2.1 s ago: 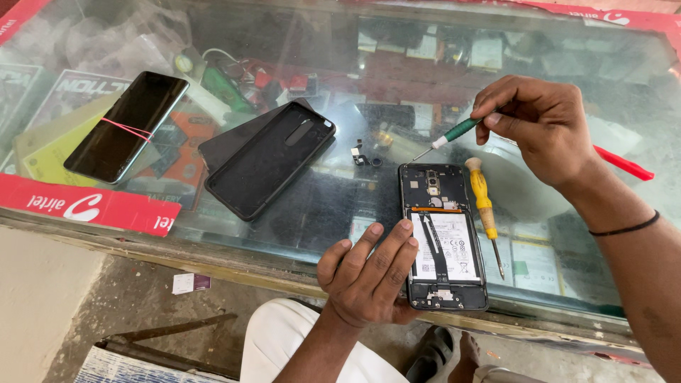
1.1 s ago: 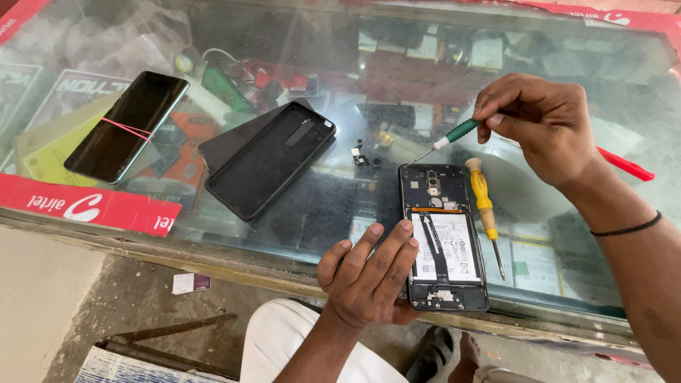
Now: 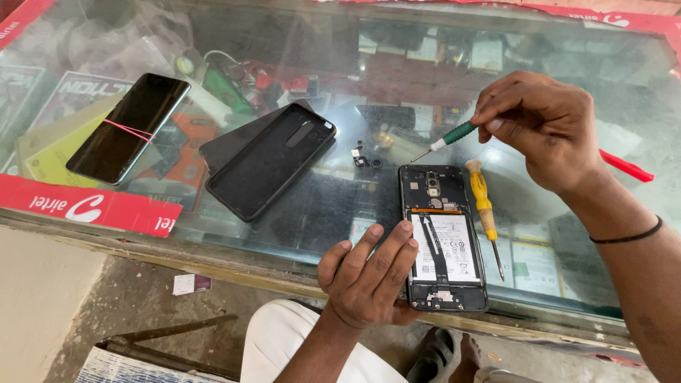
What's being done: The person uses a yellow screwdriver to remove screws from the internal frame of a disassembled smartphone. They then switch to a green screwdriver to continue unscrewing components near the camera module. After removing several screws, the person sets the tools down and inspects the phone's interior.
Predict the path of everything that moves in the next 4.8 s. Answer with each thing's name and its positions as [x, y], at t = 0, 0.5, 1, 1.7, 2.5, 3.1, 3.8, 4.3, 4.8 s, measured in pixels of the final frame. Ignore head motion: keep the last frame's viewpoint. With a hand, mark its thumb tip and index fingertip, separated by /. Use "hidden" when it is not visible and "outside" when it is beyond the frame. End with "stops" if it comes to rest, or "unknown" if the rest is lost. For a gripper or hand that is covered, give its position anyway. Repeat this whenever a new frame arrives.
left hand: [432, 301]/[413, 241] [430, 301]/[414, 240] [431, 300]/[413, 240] [432, 299]/[413, 240] [429, 299]/[410, 243] [420, 289]/[405, 237] [429, 297]/[409, 242] stops
right hand: [489, 123]/[481, 120] [492, 123]/[482, 121] [492, 122]/[483, 119] [489, 119]/[479, 118] [487, 123]/[476, 119] [477, 128]/[465, 125] [486, 127]/[474, 123] [492, 123]/[481, 120] [491, 129]/[478, 126]

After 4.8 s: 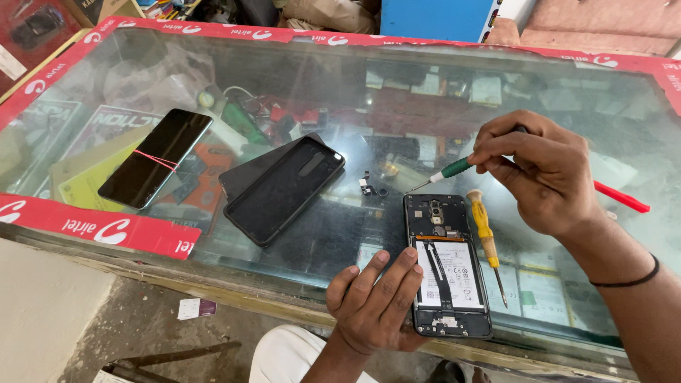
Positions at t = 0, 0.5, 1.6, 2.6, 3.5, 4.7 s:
left hand: [439, 326]/[418, 269] [439, 323]/[419, 270] [440, 325]/[419, 270] [408, 214]/[407, 198] [407, 215]/[401, 197] [407, 214]/[400, 196]
right hand: [491, 161]/[479, 158] [490, 162]/[480, 164] [491, 162]/[479, 164] [487, 165]/[474, 162] [499, 152]/[485, 153] [499, 149]/[486, 148]

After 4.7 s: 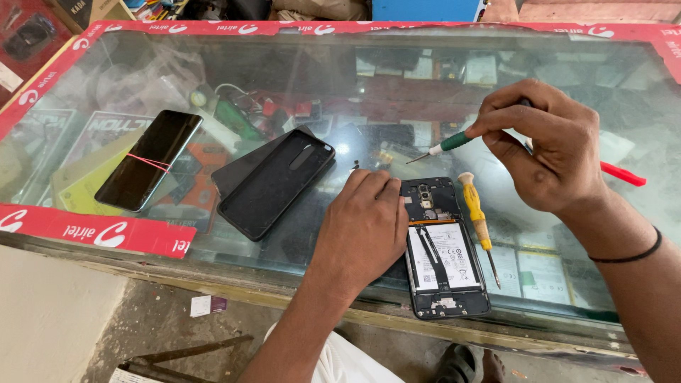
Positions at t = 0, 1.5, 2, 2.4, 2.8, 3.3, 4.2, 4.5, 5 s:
green-handled screwdriver: [454, 141] [452, 143] [455, 139] [456, 138] [459, 134] [535, 179] [538, 190] hidden hidden
yellow screwdriver with white cap: [477, 216] [477, 216] [477, 216] [477, 216] [477, 216] [477, 216] [521, 137] [489, 105] [463, 129]
left hand: [402, 201]/[395, 183] [404, 202]/[398, 184] [404, 202]/[398, 184] [404, 203]/[398, 185] [403, 203]/[396, 183] [402, 231]/[399, 211] [407, 274]/[412, 233] stops
right hand: [491, 129]/[477, 130] [482, 130]/[471, 130] [490, 130]/[478, 125] [492, 128]/[479, 125] [494, 122]/[485, 118] [553, 202]/[561, 189] [522, 146]/[523, 122] [493, 113]/[482, 107] [462, 139]/[456, 128]

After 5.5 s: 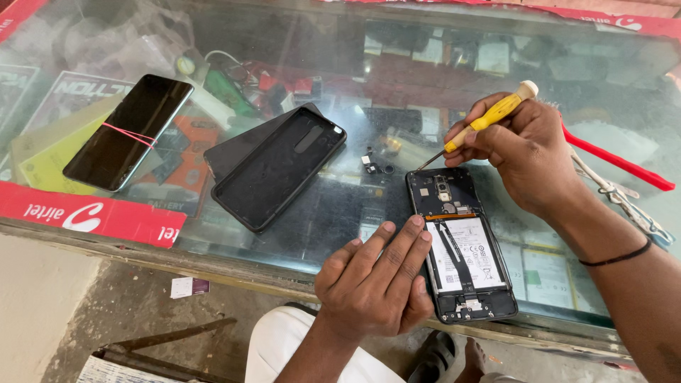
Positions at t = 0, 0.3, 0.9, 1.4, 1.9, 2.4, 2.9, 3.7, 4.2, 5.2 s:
yellow screwdriver with white cap: [482, 122] [483, 122] [482, 126] [455, 134] [435, 126] [409, 127] [470, 100] [501, 88] [499, 88] [493, 84]
left hand: [417, 274]/[422, 232] [418, 273]/[421, 231] [420, 273]/[422, 231] [418, 270]/[424, 230] [419, 270]/[423, 229] [417, 271]/[421, 230] [416, 270]/[421, 229] [404, 193]/[406, 187] [401, 183]/[405, 178] [403, 216]/[403, 207]
right hand: [474, 132]/[470, 121] [474, 132]/[469, 121] [463, 142]/[470, 124] [434, 159]/[439, 128] [428, 148]/[440, 79] [407, 162]/[418, 84] [446, 129]/[516, 40] [469, 101]/[544, 47] [465, 103]/[542, 47] [463, 98]/[534, 45]

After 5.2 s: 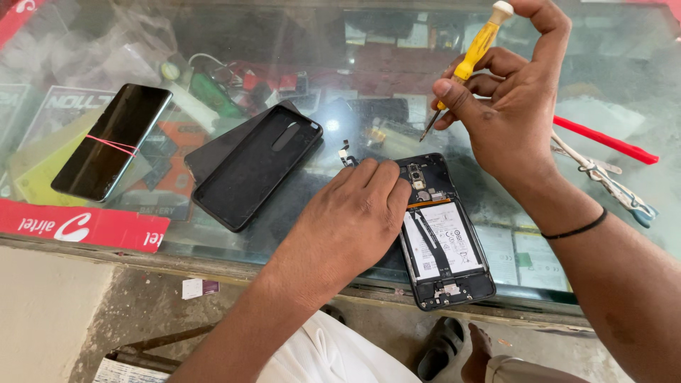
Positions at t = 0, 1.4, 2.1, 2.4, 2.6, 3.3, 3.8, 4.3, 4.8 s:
yellow screwdriver with white cap: [465, 68] [463, 66] [463, 66] [464, 66] [464, 65] [432, 114] [421, 135] [420, 137] [419, 144]
left hand: [388, 207]/[388, 198] [379, 207]/[383, 199] [381, 206]/[389, 197] [380, 204]/[387, 195] [381, 202]/[387, 193] [391, 262]/[389, 227] [389, 273]/[410, 239] stops
right hand: [440, 84]/[506, 24] [438, 83]/[507, 19] [438, 84]/[507, 22] [439, 81]/[509, 21] [440, 80]/[509, 21] [415, 143]/[467, 45] [408, 165]/[441, 74] [407, 167]/[438, 76] [412, 173]/[436, 86]

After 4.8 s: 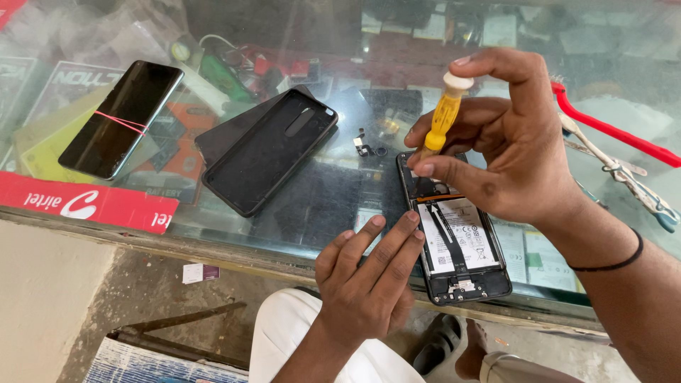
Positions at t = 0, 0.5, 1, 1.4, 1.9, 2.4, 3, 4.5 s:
yellow screwdriver with white cap: [436, 135] [434, 148] [449, 148] [445, 155] [450, 151] [451, 150] [441, 151] [533, 117]
left hand: [394, 266]/[417, 231] [405, 267]/[417, 226] [410, 256]/[419, 219] [408, 260]/[417, 218] [408, 257]/[417, 219] [406, 259]/[417, 220] [403, 260]/[415, 221] [410, 253]/[421, 217]
right hand: [426, 166]/[459, 75] [430, 175]/[469, 104] [427, 172]/[494, 97] [429, 179]/[492, 112] [428, 173]/[494, 103] [435, 175]/[498, 110] [419, 172]/[482, 107] [497, 142]/[614, 78]

